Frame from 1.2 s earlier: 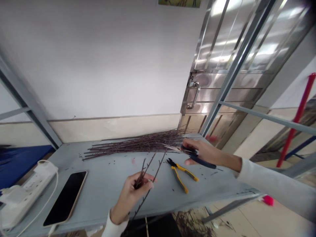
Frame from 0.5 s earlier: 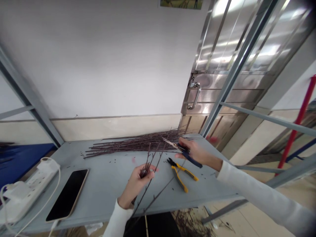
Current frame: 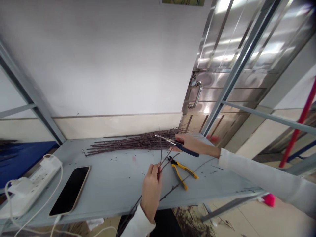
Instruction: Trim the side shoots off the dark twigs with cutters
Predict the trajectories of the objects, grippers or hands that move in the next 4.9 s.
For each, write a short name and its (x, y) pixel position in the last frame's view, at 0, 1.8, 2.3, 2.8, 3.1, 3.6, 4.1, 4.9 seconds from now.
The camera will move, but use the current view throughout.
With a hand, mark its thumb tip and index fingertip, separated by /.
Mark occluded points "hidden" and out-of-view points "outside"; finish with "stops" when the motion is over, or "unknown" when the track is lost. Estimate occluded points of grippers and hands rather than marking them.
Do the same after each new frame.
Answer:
blue-handled scissors: (178, 145) (200, 167) (203, 167) stops
yellow-handled cutters: (180, 169) (180, 169) (179, 166) (182, 149) (181, 148) (181, 148) (180, 148) (173, 153)
small bunch of dark twigs: (156, 175) (144, 168) (145, 167) (146, 168) (146, 169) (146, 171) (146, 172) (140, 168)
left hand: (158, 170)/(162, 169) (153, 166)/(153, 169) (152, 166)/(152, 170) (153, 163)/(154, 165) (153, 164)/(154, 166) (155, 167)/(156, 169) (156, 168)/(156, 171) (150, 163)/(151, 166)
right hand: (170, 149)/(181, 145) (200, 169)/(202, 167) (180, 178)/(180, 169) (182, 160)/(179, 154) (182, 162)/(179, 156) (182, 162)/(178, 154) (181, 155)/(181, 147) (168, 157)/(170, 164)

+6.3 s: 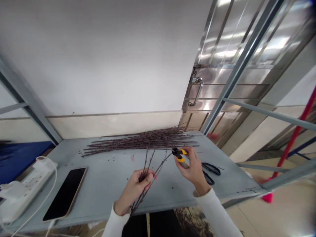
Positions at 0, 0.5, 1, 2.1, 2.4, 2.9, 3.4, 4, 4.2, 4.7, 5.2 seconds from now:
yellow-handled cutters: (181, 155) (183, 154) (172, 161) (180, 162) (182, 162) (178, 170) (176, 170) (182, 156) (179, 158) (224, 177) (266, 186)
small bunch of dark twigs: (144, 176) (153, 181) (141, 172) (142, 181) (144, 181) (133, 172) (142, 173) (141, 172) (137, 171) stops
left hand: (156, 172)/(155, 181) (166, 177)/(165, 187) (151, 165)/(149, 175) (158, 180)/(154, 190) (159, 177)/(155, 188) (147, 168)/(141, 177) (156, 168)/(149, 177) (154, 169)/(152, 175) (149, 165)/(148, 170) (152, 169)/(147, 176) (150, 169)/(149, 175)
right hand: (177, 158)/(180, 151) (181, 151)/(187, 150) (168, 168)/(168, 167) (174, 165)/(177, 157) (178, 162)/(181, 154) (175, 172)/(173, 181) (176, 168)/(167, 177) (182, 157)/(184, 153) (179, 163)/(179, 157) (228, 187)/(218, 188) (226, 167)/(211, 179)

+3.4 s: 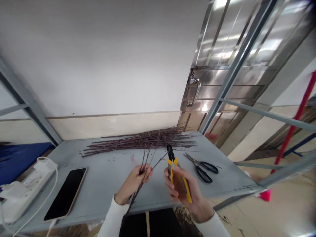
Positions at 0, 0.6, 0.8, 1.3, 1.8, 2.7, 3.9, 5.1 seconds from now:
yellow-handled cutters: (174, 168) (180, 155) (177, 157) (220, 173) (259, 182) (176, 167) (175, 159) (175, 159)
small bunch of dark twigs: (142, 172) (141, 171) (137, 170) (136, 173) (137, 172) (138, 175) (138, 175) (135, 165)
left hand: (155, 166)/(148, 175) (154, 167)/(151, 174) (149, 163)/(147, 169) (151, 168)/(146, 175) (150, 168)/(148, 174) (151, 177)/(147, 174) (151, 174)/(147, 175) (148, 164)/(147, 160)
right hand: (174, 166)/(166, 175) (181, 156)/(182, 152) (178, 162)/(178, 156) (223, 183)/(215, 185) (223, 165)/(208, 177) (177, 172)/(179, 165) (198, 206)/(192, 206) (147, 154)/(146, 154)

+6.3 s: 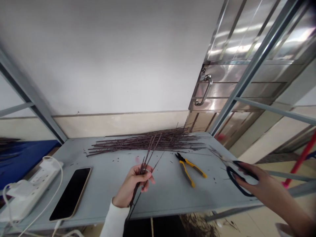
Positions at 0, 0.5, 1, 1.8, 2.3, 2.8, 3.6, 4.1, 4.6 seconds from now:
blue-handled scissors: (206, 179) (192, 187) (193, 178) (178, 191) (175, 193) (179, 194) (177, 189) (176, 184) (176, 179)
left hand: (152, 173)/(150, 173) (154, 175)/(152, 175) (154, 176)/(152, 177) (157, 174)/(152, 174) (157, 174)/(152, 175) (158, 176)/(152, 176) (153, 173)/(150, 173) (159, 180)/(154, 177) (160, 172)/(156, 172)

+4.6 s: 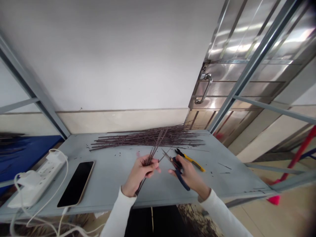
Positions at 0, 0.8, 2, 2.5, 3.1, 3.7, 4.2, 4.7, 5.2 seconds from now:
blue-handled scissors: (176, 167) (184, 172) (194, 176) (209, 164) (212, 165) stops
yellow-handled cutters: (187, 159) (187, 159) (187, 159) (187, 159) (185, 160) (180, 169) (178, 169) (176, 166) (173, 161)
small bunch of dark twigs: (147, 163) (161, 178) (143, 160) (145, 161) (143, 162) (145, 163) (146, 164) (148, 165) (150, 164)
left hand: (160, 163)/(157, 164) (161, 175)/(169, 165) (152, 159)/(151, 160) (155, 161)/(154, 162) (154, 161)/(153, 162) (157, 163)/(155, 164) (157, 165)/(155, 165) (160, 165)/(157, 166) (162, 161)/(159, 162)
right hand: (168, 169)/(177, 167) (175, 173)/(182, 176) (187, 175)/(195, 173) (206, 164)/(210, 164) (186, 165)/(186, 165) (178, 177)/(175, 167) (177, 177)/(174, 168) (173, 171)/(175, 165) (168, 160)/(172, 156)

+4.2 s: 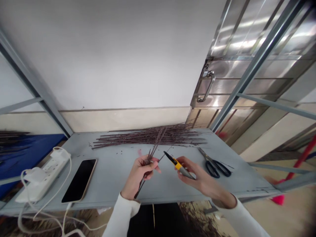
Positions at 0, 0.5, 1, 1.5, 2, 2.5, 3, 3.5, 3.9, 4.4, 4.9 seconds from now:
yellow-handled cutters: (179, 166) (176, 164) (174, 159) (172, 169) (176, 173) (176, 168) (180, 186) (179, 171) (182, 188) (182, 193) (186, 172)
small bunch of dark twigs: (148, 162) (149, 163) (151, 162) (149, 161) (151, 162) (150, 163) (149, 167) (150, 166) (151, 169) (154, 170) (156, 167)
left hand: (158, 163)/(157, 163) (161, 163)/(158, 164) (163, 159)/(160, 161) (161, 159)/(160, 160) (162, 160)/(162, 163) (162, 161)/(161, 168) (165, 168)/(163, 176) (163, 168)/(159, 174) (164, 175)/(158, 180) (168, 175)/(161, 182) (171, 165)/(169, 176)
right hand: (178, 174)/(175, 166) (174, 169)/(176, 163) (170, 158)/(173, 154) (169, 182)/(169, 176) (178, 189)/(173, 179) (176, 176)/(176, 171) (191, 209)/(181, 198) (179, 171)/(180, 170) (178, 207)/(180, 195) (177, 215)/(177, 198) (185, 173)/(185, 170)

